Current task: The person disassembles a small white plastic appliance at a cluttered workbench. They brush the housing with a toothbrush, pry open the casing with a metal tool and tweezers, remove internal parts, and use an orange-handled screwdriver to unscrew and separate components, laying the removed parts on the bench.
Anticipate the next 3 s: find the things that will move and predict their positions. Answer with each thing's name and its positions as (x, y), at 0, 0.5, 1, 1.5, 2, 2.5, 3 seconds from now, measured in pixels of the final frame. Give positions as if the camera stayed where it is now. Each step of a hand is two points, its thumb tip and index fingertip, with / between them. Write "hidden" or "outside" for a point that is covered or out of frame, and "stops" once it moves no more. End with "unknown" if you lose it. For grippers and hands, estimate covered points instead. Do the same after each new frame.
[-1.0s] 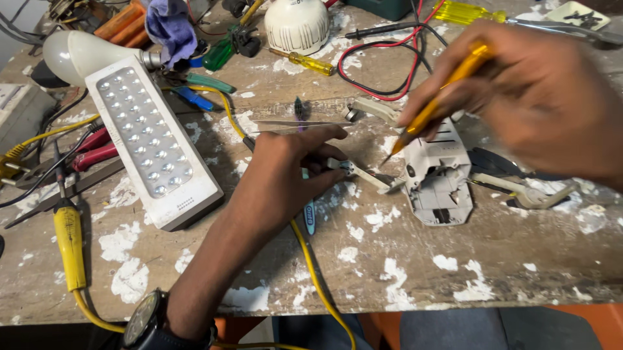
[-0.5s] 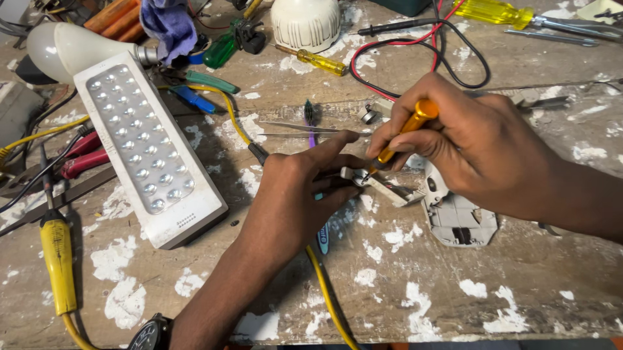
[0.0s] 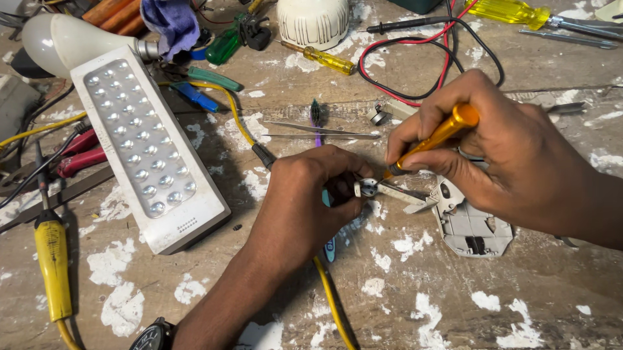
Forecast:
orange-handled screwdriver: (430, 142) (423, 154) (416, 166) (408, 162) (403, 166) stops
left hand: (358, 207)/(369, 171) (356, 210)/(366, 182) stops
right hand: (418, 161)/(431, 128) (417, 171)/(424, 139) (408, 186)/(407, 153) (406, 186)/(398, 149) (399, 193)/(392, 156) (401, 194)/(389, 156) (397, 198)/(391, 160)

